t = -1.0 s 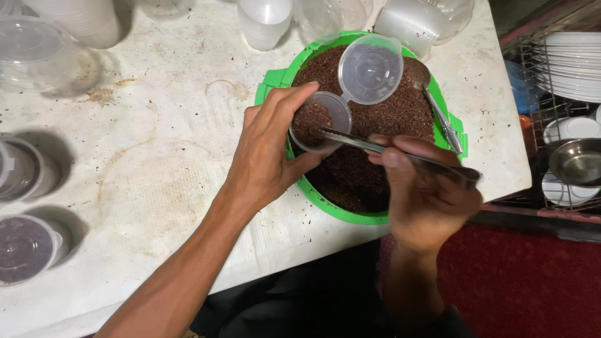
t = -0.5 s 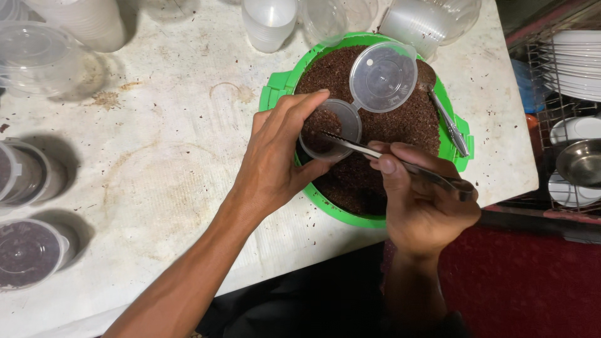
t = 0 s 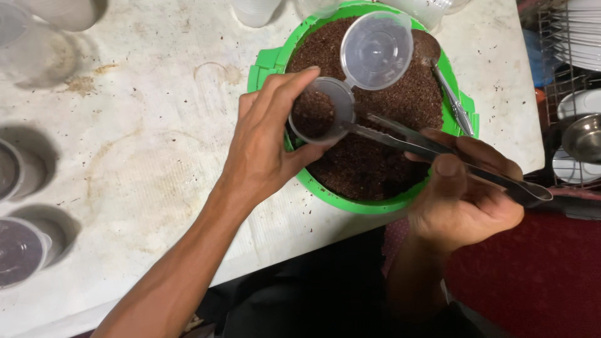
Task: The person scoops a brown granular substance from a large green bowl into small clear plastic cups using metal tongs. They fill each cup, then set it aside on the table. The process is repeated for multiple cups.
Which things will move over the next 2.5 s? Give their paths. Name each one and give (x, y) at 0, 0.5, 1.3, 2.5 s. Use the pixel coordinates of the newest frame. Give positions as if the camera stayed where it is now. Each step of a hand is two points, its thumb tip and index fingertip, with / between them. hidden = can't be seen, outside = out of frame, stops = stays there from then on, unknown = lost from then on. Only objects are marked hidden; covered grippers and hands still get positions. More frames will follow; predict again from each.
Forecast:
small clear plastic cup with hinged lid: (321, 111) (312, 103) (313, 99) (311, 104)
metal tongs: (453, 161) (435, 157) (422, 159) (409, 171)
left hand: (329, 142)/(314, 73) (325, 132)/(302, 64) (327, 131)/(305, 60) (326, 134)/(302, 69)
right hand: (447, 151)/(463, 142) (434, 150)/(440, 149) (418, 154)/(426, 148) (405, 170)/(414, 162)

